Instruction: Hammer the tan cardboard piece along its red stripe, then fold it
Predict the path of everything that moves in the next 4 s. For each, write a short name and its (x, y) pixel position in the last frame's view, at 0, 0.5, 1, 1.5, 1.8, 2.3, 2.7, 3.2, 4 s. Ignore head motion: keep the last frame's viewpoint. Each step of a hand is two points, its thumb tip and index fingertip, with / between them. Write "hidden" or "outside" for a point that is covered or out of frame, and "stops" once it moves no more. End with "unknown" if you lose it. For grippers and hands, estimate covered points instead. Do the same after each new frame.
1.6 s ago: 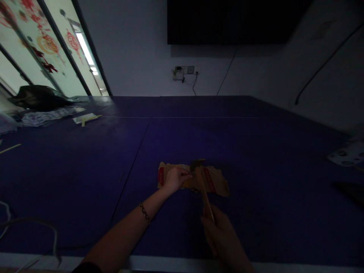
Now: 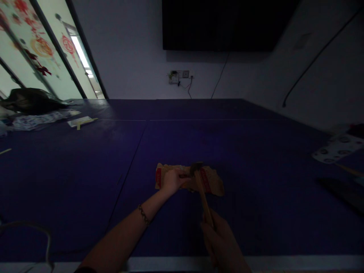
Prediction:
wooden-handled hammer: (204, 200) (203, 200) (204, 200) (231, 200) (232, 204) (235, 209) (234, 208) (234, 207) (233, 202)
left hand: (189, 178)/(188, 177) (191, 176)/(187, 177) (191, 176)/(187, 177) (186, 181)/(185, 166) (143, 172)/(141, 166) (115, 181)/(114, 183) (119, 181)/(118, 182) (119, 186)/(119, 187) (155, 171)/(153, 175)
right hand: (201, 222)/(201, 225) (199, 221)/(200, 224) (198, 217)/(199, 220) (222, 212)/(222, 214) (225, 214)/(225, 217) (227, 211)/(232, 218) (227, 210)/(233, 220) (226, 208)/(233, 220) (226, 213)/(227, 221)

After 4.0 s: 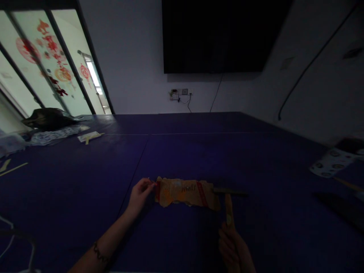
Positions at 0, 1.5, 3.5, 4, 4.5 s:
wooden-handled hammer: (230, 218) (204, 209) (192, 214) stops
left hand: (155, 185)/(153, 188) (180, 193)/(182, 195) stops
right hand: (224, 229)/(225, 238) (195, 229)/(197, 225) (185, 235)/(186, 232) (186, 234)/(185, 232) (186, 238)/(186, 231)

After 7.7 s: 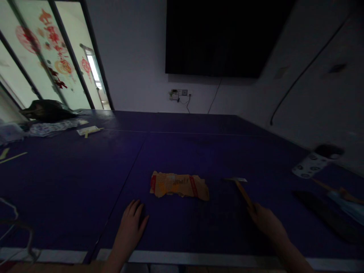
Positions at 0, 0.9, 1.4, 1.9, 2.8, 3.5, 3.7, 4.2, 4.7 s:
wooden-handled hammer: (250, 205) (256, 211) stops
tan cardboard piece with red stripes: (179, 186) (180, 185) (179, 181) (179, 184) (179, 182) (177, 179) (176, 179) (180, 182) (180, 183)
left hand: (145, 216)/(145, 205) (152, 185)/(152, 183) (159, 180)/(156, 177) (161, 181)/(161, 187) (162, 185)/(164, 178) (158, 181)/(161, 175) (158, 181)/(160, 175) (160, 183)/(164, 177) (161, 183)/(164, 177)
right hand: (248, 208)/(250, 213) (212, 187)/(215, 186) (196, 178)/(199, 174) (197, 180)/(198, 175) (196, 180)/(198, 175) (197, 177)/(202, 170) (198, 176)/(203, 168) (183, 184)/(184, 172) (183, 182)/(185, 172)

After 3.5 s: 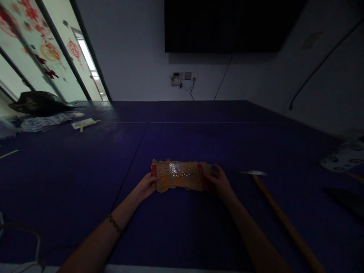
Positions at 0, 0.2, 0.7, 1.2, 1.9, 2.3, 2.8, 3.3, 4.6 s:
tan cardboard piece with red stripes: (182, 175) (182, 176) (186, 180) (186, 180) (185, 181) (185, 181) (185, 181) (184, 179) (185, 190)
right hand: (205, 173)/(211, 164) (207, 172)/(212, 162) (190, 182)/(190, 168) (190, 179)/(191, 167) (189, 179)/(192, 167) (189, 178)/(192, 169) (190, 179)/(192, 169) (206, 169)/(211, 163) (184, 184)/(180, 183)

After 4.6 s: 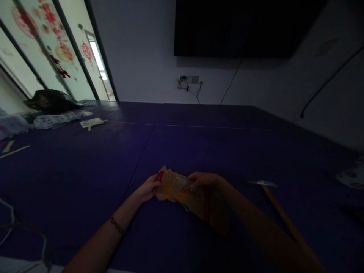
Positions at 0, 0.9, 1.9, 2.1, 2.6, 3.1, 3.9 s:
tan cardboard piece with red stripes: (190, 196) (242, 161) (241, 161) (241, 161) (240, 162) (238, 159) (239, 158)
left hand: (165, 187)/(169, 177) (162, 177)/(165, 174) stops
right hand: (190, 190)/(185, 189) (238, 153)/(237, 154) unknown

